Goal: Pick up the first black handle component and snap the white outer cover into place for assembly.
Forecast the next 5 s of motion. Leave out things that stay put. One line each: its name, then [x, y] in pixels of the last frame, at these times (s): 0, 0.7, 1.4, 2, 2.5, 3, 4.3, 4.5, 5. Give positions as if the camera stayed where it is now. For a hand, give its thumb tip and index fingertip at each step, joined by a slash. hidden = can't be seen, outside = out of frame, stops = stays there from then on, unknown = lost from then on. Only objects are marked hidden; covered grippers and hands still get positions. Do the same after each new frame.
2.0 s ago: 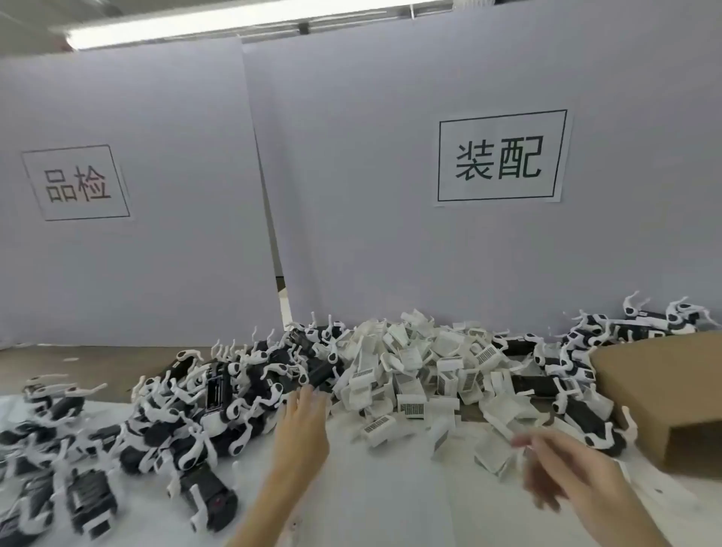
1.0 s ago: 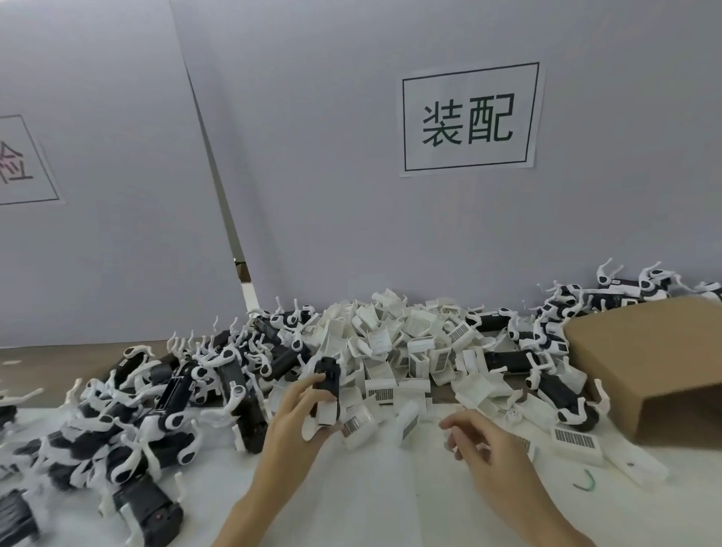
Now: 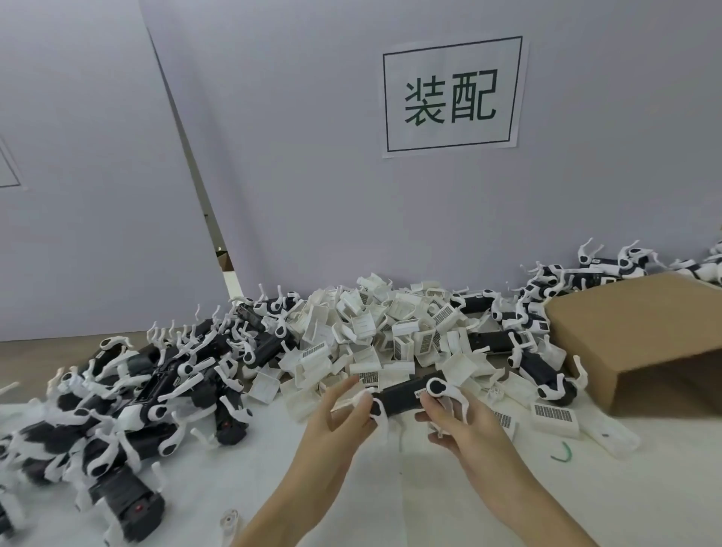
black toy body with white legs: [406, 396] [410, 402] [397, 417] [393, 397] [399, 402] [408, 402] [392, 413] [390, 410] [386, 412]
white cover with grille: [504, 424] [504, 424] [504, 424] [504, 424] [504, 424] [504, 424] [504, 424] [504, 424] [486, 416]
left hand: [370, 398]/[369, 376] [383, 428]/[384, 390] [383, 403]/[354, 355] [381, 413]/[372, 390] [411, 419]/[376, 400] [404, 399]/[395, 392] [381, 429]/[373, 394] [370, 402]/[376, 405] [371, 409]/[370, 399]
right hand: [422, 401]/[421, 388] [446, 375]/[419, 411] [422, 404]/[414, 391] [435, 404]/[434, 368] [413, 417]/[413, 377] [429, 423]/[409, 390] [418, 431]/[420, 389] [424, 408]/[409, 412] [471, 405]/[468, 385]

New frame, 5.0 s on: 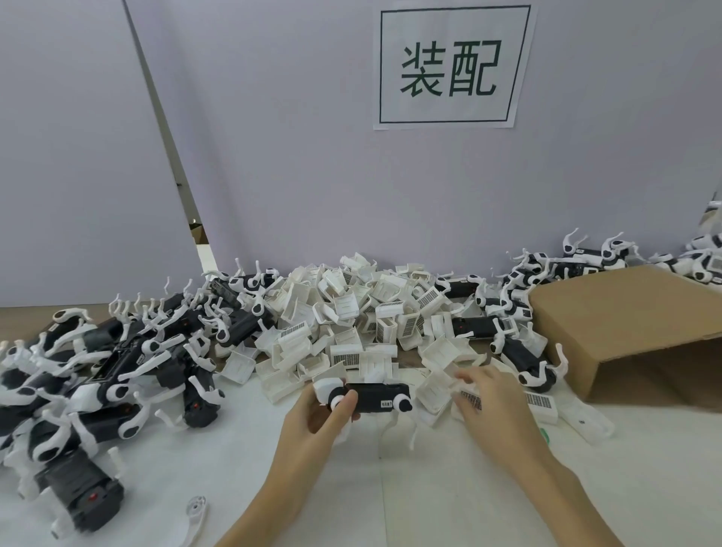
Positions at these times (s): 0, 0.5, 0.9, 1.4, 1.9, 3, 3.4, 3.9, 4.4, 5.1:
black toy body with white legs: [369, 397] [380, 406] [380, 411] [368, 413] [376, 417] [390, 425] [381, 416] [383, 420] [382, 421] [377, 407]
white cover with grille: [468, 401] [451, 404] [442, 394] [396, 391] [454, 370] [431, 388] [425, 381] [390, 413] [385, 418] [380, 417]
left hand: [354, 394]/[352, 383] [366, 413]/[363, 390] [366, 415]/[363, 385] [386, 407]/[383, 375] [374, 415]/[363, 372] [390, 440]/[385, 385] [376, 430]/[368, 376] [382, 436]/[373, 369] [386, 445]/[364, 372] [365, 412]/[360, 376]
right hand: [454, 390]/[451, 370] [422, 420]/[442, 391] [418, 398]/[423, 368] [382, 396]/[382, 359] [445, 367]/[447, 341] [409, 375]/[410, 378] [405, 391]/[404, 374] [378, 431]/[375, 396] [374, 439]/[375, 401] [386, 413]/[387, 392]

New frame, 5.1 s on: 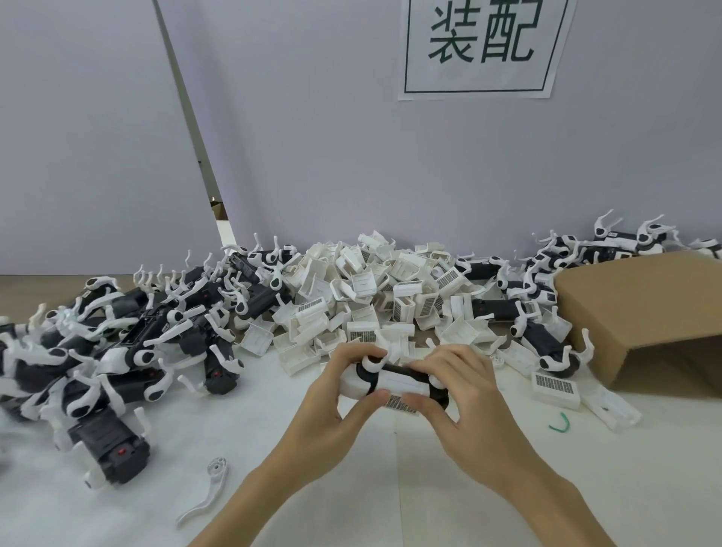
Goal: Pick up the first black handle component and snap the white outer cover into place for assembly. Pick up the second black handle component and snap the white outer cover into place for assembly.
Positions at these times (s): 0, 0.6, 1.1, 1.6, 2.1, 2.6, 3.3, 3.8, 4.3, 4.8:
black toy body with white legs: [395, 382] [404, 397] [391, 388] [405, 378] [405, 375] [404, 371] [408, 383] [393, 380] [676, 208] [618, 222]
white cover with grille: [399, 391] [406, 384] [393, 377] [403, 372] [414, 366] [408, 370] [416, 378] [392, 374] [504, 299] [619, 223]
black toy body with white legs: [220, 369] [220, 369] [220, 369] [220, 369] [220, 369] [220, 369] [220, 369] [220, 369] [253, 362] [283, 356]
left hand: [383, 387]/[379, 351] [402, 401]/[395, 368] [393, 390]/[385, 364] [413, 390]/[406, 344] [391, 380]/[382, 350] [381, 397]/[376, 332] [386, 361]/[389, 354] [372, 360]/[375, 358] [273, 384]/[249, 349] [208, 387]/[226, 356]
right hand: [404, 388]/[405, 369] [434, 351]/[402, 367] [397, 404]/[398, 370] [410, 394]/[398, 355] [400, 396]/[404, 338] [419, 395]/[420, 332] [402, 398]/[390, 359] [412, 392]/[405, 369] [537, 290]/[493, 299] [462, 353]/[442, 353]

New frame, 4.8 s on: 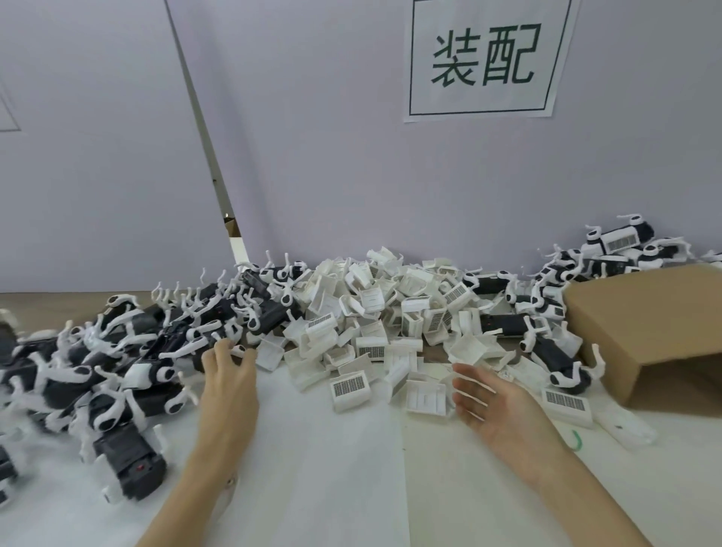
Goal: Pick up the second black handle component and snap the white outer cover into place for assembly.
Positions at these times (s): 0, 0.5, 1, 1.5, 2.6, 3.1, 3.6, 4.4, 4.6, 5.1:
black toy body with white legs: [294, 372] [321, 367] [410, 394] [401, 380] [404, 384] [399, 374] [414, 379] [407, 397] [409, 390] [400, 385]
left hand: [221, 402]/[239, 372] [321, 356]/[317, 344] [389, 381]/[370, 341] [380, 383]/[368, 348] [378, 381]/[385, 372] [386, 395]/[386, 368] [421, 408]/[415, 365] [392, 433]/[385, 360] [389, 414]/[384, 351] [380, 377]/[378, 370]
right hand: [469, 369]/[449, 369] [447, 379]/[426, 380] [428, 371]/[421, 367] [427, 382]/[425, 353] [440, 368]/[431, 358] [425, 395]/[406, 360] [432, 401]/[420, 369] [419, 432]/[428, 364] [420, 422]/[429, 358] [432, 380]/[419, 383]

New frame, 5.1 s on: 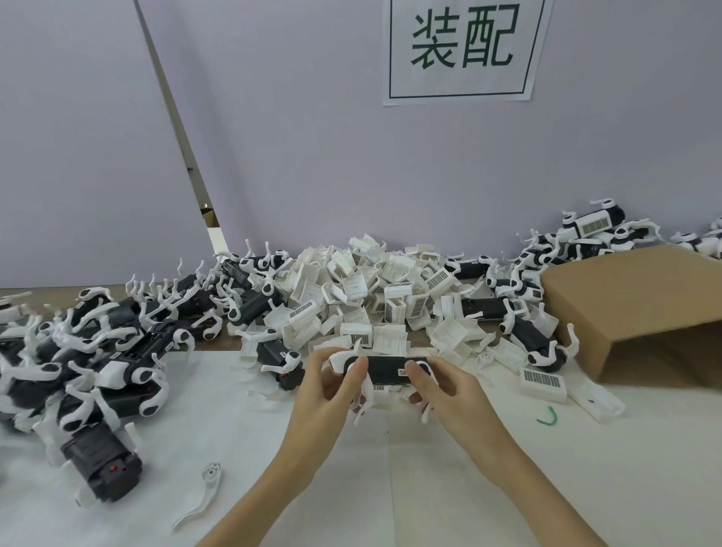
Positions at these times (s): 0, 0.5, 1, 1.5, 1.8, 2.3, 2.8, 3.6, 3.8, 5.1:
black toy body with white legs: [381, 369] [354, 360] [354, 363] [374, 376] [377, 383] [377, 390] stops
white cover with grille: hidden [431, 383] [440, 380] [439, 368] [426, 358] [390, 382] [389, 380] [385, 381] [396, 378] [382, 385]
left hand: [362, 362]/[360, 355] [326, 345]/[333, 362] [326, 352]/[334, 364] [345, 354]/[349, 374] [352, 367]/[354, 371] [358, 374]/[366, 368] [358, 371]/[369, 371] [381, 393]/[381, 362] [387, 405]/[393, 371] [388, 402]/[375, 372]
right hand: [413, 363]/[401, 366] [432, 387]/[423, 366] [440, 372]/[441, 370] [440, 361]/[431, 352] [439, 353]/[427, 333] [392, 395]/[384, 368] [381, 412]/[382, 374] [379, 406]/[387, 363] [400, 379]/[382, 374] [388, 409]/[379, 371]

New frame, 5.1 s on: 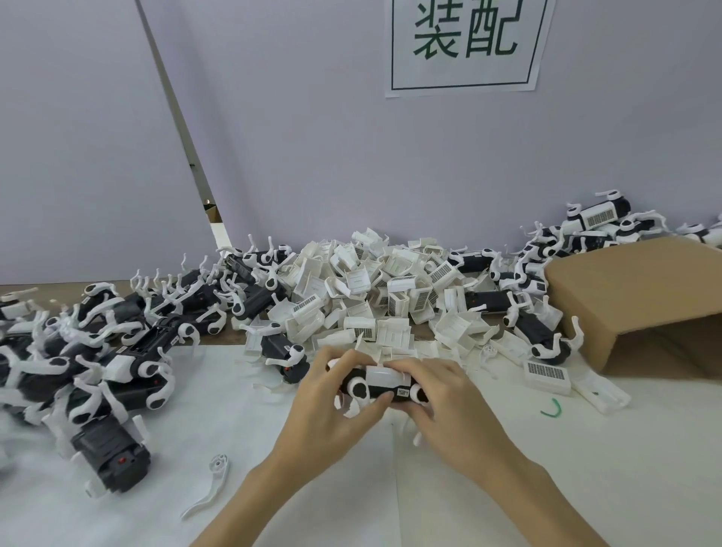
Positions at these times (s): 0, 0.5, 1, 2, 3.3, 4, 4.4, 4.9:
black toy body with white legs: [384, 385] [398, 387] [382, 370] [524, 219] [546, 247] stops
black toy body with white legs: [284, 356] [284, 356] [284, 356] [283, 351] [391, 357] [392, 372] [389, 369] [406, 363]
left hand: [392, 394]/[378, 364] [401, 377]/[399, 366] [367, 358]/[357, 339] [330, 361]/[319, 335] [370, 370]/[371, 355] [366, 393]/[377, 341] [379, 372]/[348, 322] [406, 401]/[388, 356]
right hand: [392, 401]/[383, 364] [403, 401]/[388, 366] [392, 396]/[387, 350] [560, 229]/[519, 254] [418, 359]/[408, 358] [421, 344]/[397, 376] [417, 357]/[404, 360] [395, 373]/[390, 359]

